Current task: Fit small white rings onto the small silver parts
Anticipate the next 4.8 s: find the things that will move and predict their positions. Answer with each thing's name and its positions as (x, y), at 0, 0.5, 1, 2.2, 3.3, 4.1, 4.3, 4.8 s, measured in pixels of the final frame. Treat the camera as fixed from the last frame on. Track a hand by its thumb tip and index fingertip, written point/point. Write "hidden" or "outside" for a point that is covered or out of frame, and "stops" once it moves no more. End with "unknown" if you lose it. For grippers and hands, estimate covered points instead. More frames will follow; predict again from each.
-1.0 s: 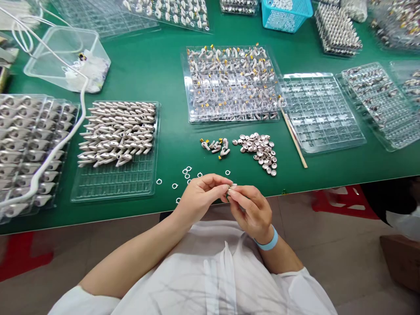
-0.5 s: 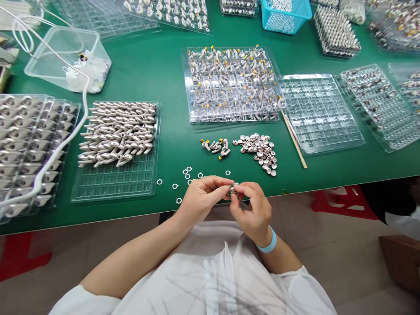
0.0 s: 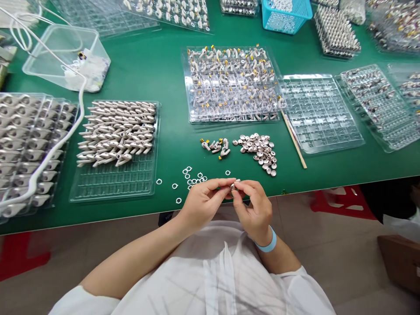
small silver part with round cap: (233, 187) (234, 189) (234, 193) (234, 197) (232, 198) (230, 197) stops
left hand: (231, 190)/(236, 183) (231, 194)/(235, 190) (232, 197)/(236, 194) (228, 200)/(235, 200) (226, 199)/(232, 198) (224, 197)/(229, 197) stops
right hand: (237, 193)/(235, 186) (240, 194)/(237, 188) (239, 196)/(235, 191) (237, 201)/(234, 193) (235, 202)/(234, 194) (234, 201)/(230, 194) stops

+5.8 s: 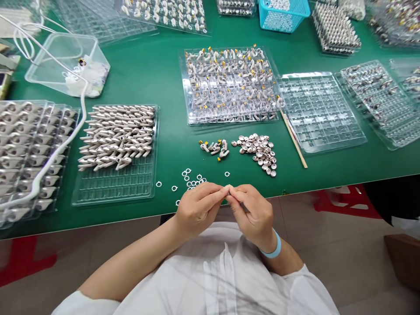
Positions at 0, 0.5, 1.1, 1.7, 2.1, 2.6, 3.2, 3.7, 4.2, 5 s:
small silver part with round cap: (228, 192) (230, 195) (228, 195) (228, 196) (228, 196) (226, 194) (226, 194) (228, 189) (182, 189) (118, 169)
left hand: (222, 196)/(233, 192) (221, 198)/(233, 193) (221, 200)/(229, 198) (220, 200)/(230, 201) (221, 200)/(230, 202) (219, 198)/(227, 202) (219, 197)/(227, 200) (224, 193)/(230, 195) (179, 190)/(180, 190) (128, 167)/(129, 167)
right hand: (232, 199)/(226, 193) (229, 201)/(225, 190) (232, 203)/(224, 189) (230, 204)/(224, 191) (230, 204)/(224, 193) (229, 201)/(222, 192) (229, 201)/(221, 193) (232, 199)/(225, 184) (234, 185)/(225, 176) (231, 188)/(221, 181)

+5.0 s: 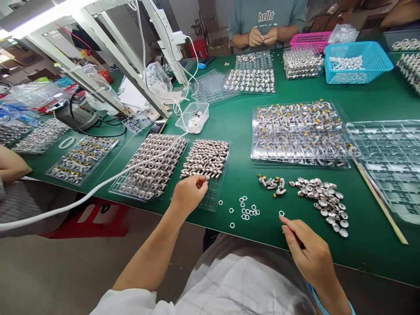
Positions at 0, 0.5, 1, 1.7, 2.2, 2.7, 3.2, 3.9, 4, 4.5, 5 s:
small silver part with yellow tab: (262, 181) (262, 181) (262, 181) (270, 216) (291, 226) (288, 228) (285, 231) (287, 227) (287, 226) (287, 226) (287, 235)
left hand: (206, 183)/(205, 183) (208, 181)/(207, 183) (249, 186)/(255, 180) (273, 216)/(277, 220) (292, 239)/(288, 221) (293, 237)/(287, 230) (284, 236)/(282, 237) (286, 230)/(282, 227) (286, 230)/(280, 229) (276, 226)/(277, 229) (280, 234)/(282, 236)
right hand: (287, 230)/(280, 219) (286, 231)/(278, 220) (286, 231)/(277, 220) (287, 236)/(286, 221) (302, 235)/(303, 236) (297, 237)/(298, 240) (294, 240)/(296, 242) (292, 237)/(292, 229) (293, 238)/(292, 230) (293, 242)/(298, 224) (289, 240)/(289, 236)

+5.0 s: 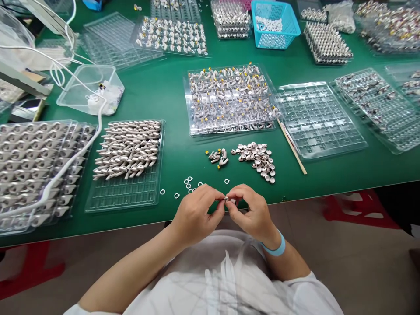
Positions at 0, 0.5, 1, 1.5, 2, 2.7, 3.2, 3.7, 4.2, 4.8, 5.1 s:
small silver part with yellow tab: (227, 199) (228, 210) (226, 220) (224, 219) (220, 217) (218, 218) (217, 220) (216, 220) (217, 220) (217, 217) (218, 214)
left hand: (222, 201)/(223, 202) (226, 207)/(227, 210) (229, 220)/(223, 220) (224, 211)/(221, 220) (220, 211)/(217, 218) (221, 211)/(218, 220) (218, 215)/(216, 223) (220, 213)/(217, 221) (216, 214)/(216, 222) (218, 211)/(216, 219) (215, 208)/(214, 216)
right hand: (230, 203)/(228, 200) (233, 212)/(233, 213) (229, 220)/(229, 220) (227, 219)/(230, 221) (225, 219)/(226, 221) (227, 220)/(223, 222) (224, 222)/(223, 226) (225, 222)/(222, 224) (224, 223)/(223, 226) (224, 219)/(224, 220) (225, 217)/(224, 220)

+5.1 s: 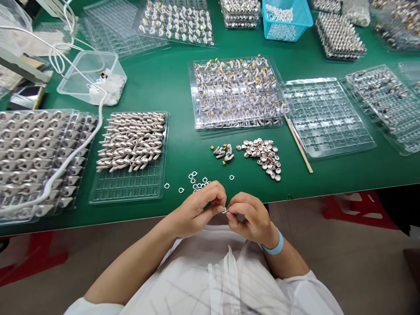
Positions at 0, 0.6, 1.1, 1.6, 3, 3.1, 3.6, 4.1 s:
small silver part with yellow tab: (224, 210) (223, 213) (223, 214) (199, 188) (227, 203) stops
left hand: (221, 204)/(220, 212) (223, 205)/(221, 215) (223, 208)/(221, 216) (208, 184)/(209, 189) (233, 211)/(235, 203) (234, 210)/(234, 206) stops

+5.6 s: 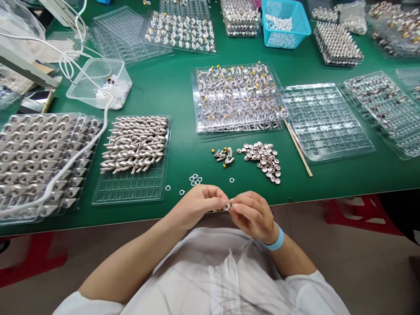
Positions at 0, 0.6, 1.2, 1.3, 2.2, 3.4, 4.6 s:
small silver part with yellow tab: (222, 208) (222, 206) (220, 208) (220, 207) (224, 205) (223, 201) (225, 197)
small white ring: (227, 207) (228, 203) (225, 206) (225, 206) (229, 203) (227, 198) (229, 195)
left hand: (229, 203)/(226, 207) (229, 201)/(228, 204) (226, 203)/(224, 206) (226, 203)/(224, 206) (227, 204)/(229, 204) (232, 202)/(229, 201) (232, 198)/(229, 197)
right hand: (233, 212)/(232, 211) (234, 207)/(232, 204) (233, 211)/(227, 213) (233, 211)/(228, 212) (237, 207)/(233, 207) (233, 204)/(233, 202) (235, 201)/(234, 199)

